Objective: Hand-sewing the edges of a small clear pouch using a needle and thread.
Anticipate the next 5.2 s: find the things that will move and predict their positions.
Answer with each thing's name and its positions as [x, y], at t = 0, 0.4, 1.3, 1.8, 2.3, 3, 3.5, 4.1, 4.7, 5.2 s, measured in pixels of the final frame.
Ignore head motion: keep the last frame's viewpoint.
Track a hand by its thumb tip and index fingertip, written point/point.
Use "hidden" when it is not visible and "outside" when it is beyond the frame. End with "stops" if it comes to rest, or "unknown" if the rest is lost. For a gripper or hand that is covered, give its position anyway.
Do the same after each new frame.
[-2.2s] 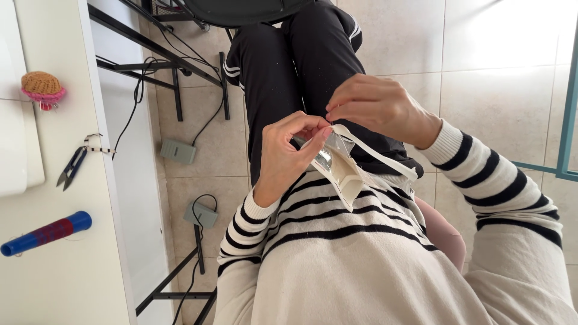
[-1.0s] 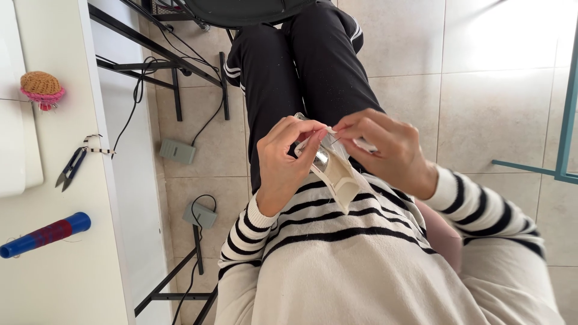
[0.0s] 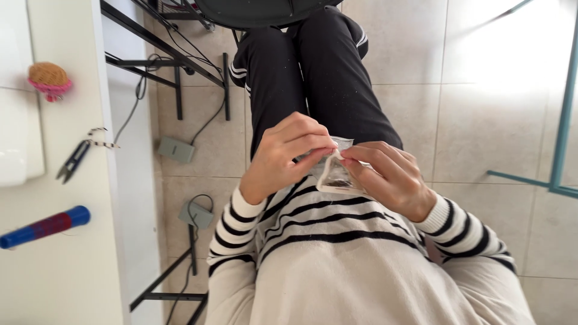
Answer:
clear pouch with white trim: [338, 169] [337, 172] [329, 155] [311, 147] [309, 146] [309, 139] [304, 130] [309, 125] [322, 120] [322, 131]
sewing needle with red thread: hidden hidden hidden hidden hidden [309, 134] [306, 135] [344, 138] [358, 148] hidden
left hand: [332, 145]/[334, 148] [337, 166]/[340, 162] [333, 167]/[333, 168] [312, 148]/[304, 142] [292, 142]/[290, 145] [295, 143]/[295, 142] [298, 143]/[300, 140] [324, 141]/[332, 137] [347, 141]/[353, 144] [350, 162]/[355, 161]
right hand: [350, 159]/[353, 170] [350, 163]/[354, 176] [345, 146]/[347, 153] [312, 157]/[321, 160] [339, 135]/[345, 141] [326, 126]/[315, 133] [331, 129]/[318, 135] [358, 143]/[354, 138] [366, 144]/[364, 141] [366, 145]/[364, 137]

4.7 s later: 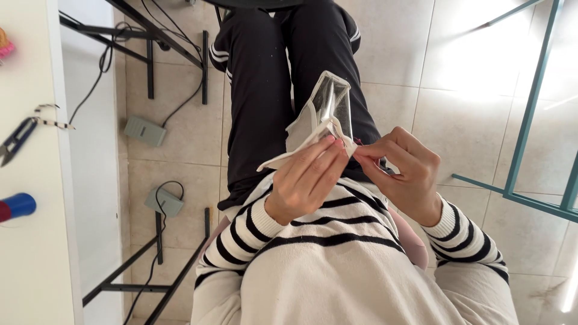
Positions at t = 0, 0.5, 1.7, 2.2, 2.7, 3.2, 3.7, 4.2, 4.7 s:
clear pouch with white trim: [319, 124] [320, 137] [339, 154] [323, 115] [327, 165] [330, 151] [334, 138] [324, 138] [318, 144]
sewing needle with red thread: [351, 154] hidden [291, 101] hidden hidden hidden hidden hidden hidden
left hand: [344, 149]/[350, 152] [346, 171]/[352, 170] [343, 169]/[346, 162] [303, 113]/[291, 104] [312, 138]/[319, 125] [318, 120]/[321, 112] [318, 102]/[328, 95] [319, 95]/[322, 93] [307, 116]/[303, 117]
right hand: [360, 151]/[359, 148] [364, 155]/[363, 147] [289, 93]/[292, 75] [296, 133]/[314, 92] [328, 146]/[325, 111] [333, 122]/[328, 115] [333, 104]/[335, 105] [324, 104]/[337, 107] [318, 119]/[330, 123]

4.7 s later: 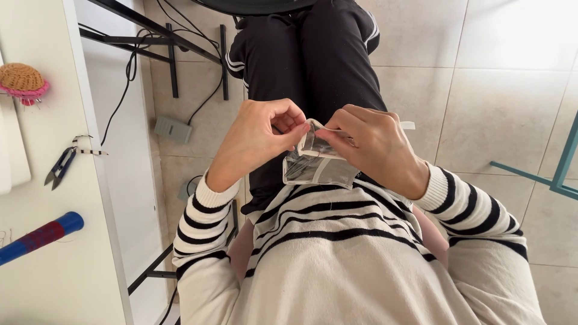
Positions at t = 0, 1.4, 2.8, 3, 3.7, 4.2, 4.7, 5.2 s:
left hand: [308, 131]/[306, 131] [315, 148]/[309, 143] [312, 141]/[308, 142] [313, 144]/[311, 140] [309, 142]/[311, 138] [313, 144]/[309, 139] [313, 146]/[308, 142] [312, 141]/[314, 136]
right hand: [322, 131]/[333, 134] [320, 137]/[313, 136] [318, 136]/[315, 136] [315, 136]/[315, 138] [315, 146]/[315, 137] [315, 142]/[314, 136] [322, 139]/[321, 135] [326, 138]/[325, 135]

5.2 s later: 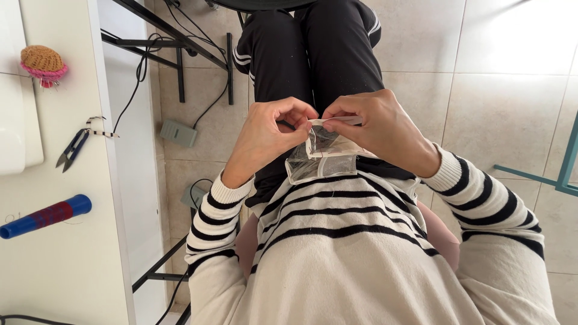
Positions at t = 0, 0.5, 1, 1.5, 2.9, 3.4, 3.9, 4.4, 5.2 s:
clear pouch with white trim: [325, 151] [322, 152] [321, 155] [323, 153] [329, 149] [338, 146] [337, 142] [341, 136] [345, 136]
sewing needle with red thread: hidden hidden hidden hidden hidden [335, 147] [324, 141] [322, 142] [320, 136]
left hand: [314, 127]/[316, 122] [315, 128]/[314, 126] [316, 129]/[315, 127] [318, 125]/[318, 125] [309, 129]/[310, 128] [311, 138]/[311, 142] [309, 136]/[310, 140] [312, 138]/[313, 143] [319, 138]/[321, 142]
right hand: [327, 124]/[326, 121] [318, 125]/[317, 120] [323, 125]/[323, 132] [327, 130]/[324, 129] [343, 186]/[341, 188] [341, 155]/[344, 150] [340, 142]/[338, 149] [334, 144]/[335, 157] [335, 145]/[337, 153]

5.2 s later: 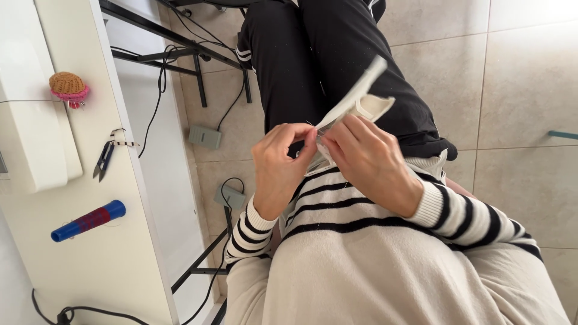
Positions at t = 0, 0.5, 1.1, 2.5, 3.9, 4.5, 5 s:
clear pouch with white trim: [339, 125] [355, 155] [337, 157] [332, 148] [333, 145] [335, 145] [318, 149]
sewing needle with red thread: [314, 128] [322, 112] [332, 92] hidden [321, 127] [322, 124] hidden
right hand: [331, 135]/[334, 143] [327, 128]/[311, 122] [340, 86]/[339, 84] [331, 126]/[334, 127] [324, 121]/[323, 123] [325, 122]/[325, 122] [321, 154]/[323, 155]

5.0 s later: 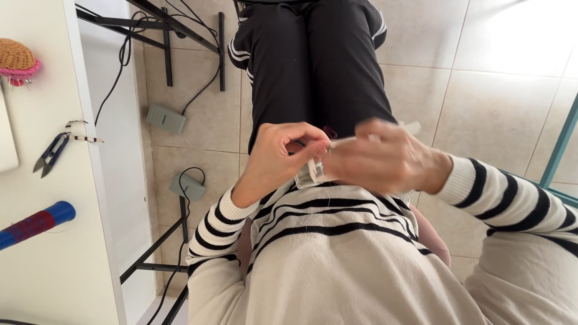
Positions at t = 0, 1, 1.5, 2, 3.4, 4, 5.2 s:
clear pouch with white trim: [325, 164] [335, 160] [335, 160] [338, 152] [337, 159] [337, 157] [334, 154]
right hand: [331, 171]/[332, 172] [339, 131]/[342, 127] [340, 127]/[341, 126] [357, 127]/[352, 132] [345, 129]/[344, 131] [350, 125]/[349, 132] [351, 133]/[350, 139]

